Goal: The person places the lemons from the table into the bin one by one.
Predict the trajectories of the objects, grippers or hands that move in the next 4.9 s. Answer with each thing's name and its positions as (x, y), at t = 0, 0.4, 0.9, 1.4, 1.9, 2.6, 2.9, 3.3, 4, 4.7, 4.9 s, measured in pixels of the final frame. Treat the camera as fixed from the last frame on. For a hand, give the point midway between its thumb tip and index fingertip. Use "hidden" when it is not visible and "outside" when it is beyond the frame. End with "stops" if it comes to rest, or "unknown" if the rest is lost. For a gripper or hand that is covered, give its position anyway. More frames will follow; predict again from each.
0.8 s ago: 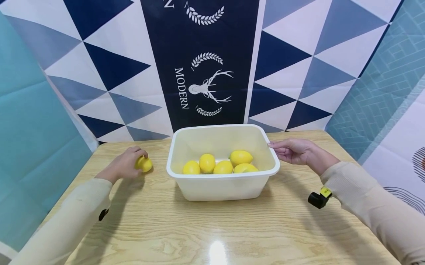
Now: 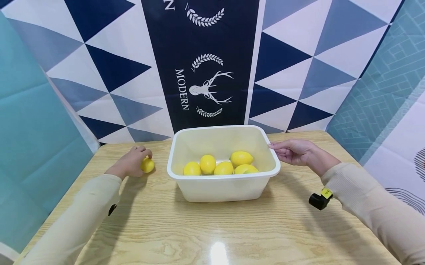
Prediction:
yellow lemon: (146, 166) (146, 170) (146, 175) (143, 179) (146, 185) (147, 189) (149, 192) (149, 196) (149, 199) stops
left hand: (154, 166) (154, 171) (154, 177) (153, 182) (155, 188) (157, 191) (158, 196) (159, 199) stops

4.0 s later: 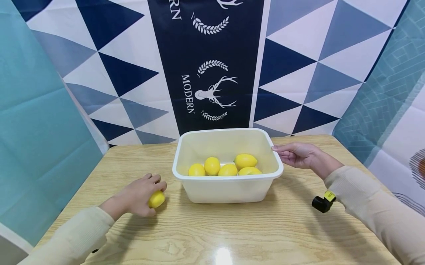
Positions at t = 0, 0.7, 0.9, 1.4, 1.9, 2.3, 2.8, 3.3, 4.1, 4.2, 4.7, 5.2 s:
yellow lemon: (155, 199) (155, 200) (155, 200) (154, 199) (152, 198) (151, 198) (151, 190) (153, 181) (161, 163) (164, 161) (179, 153) (194, 150)
left hand: (164, 201) (165, 201) (165, 201) (163, 201) (161, 201) (161, 201) (160, 194) (162, 185) (172, 168) (174, 166) (192, 158) (209, 153)

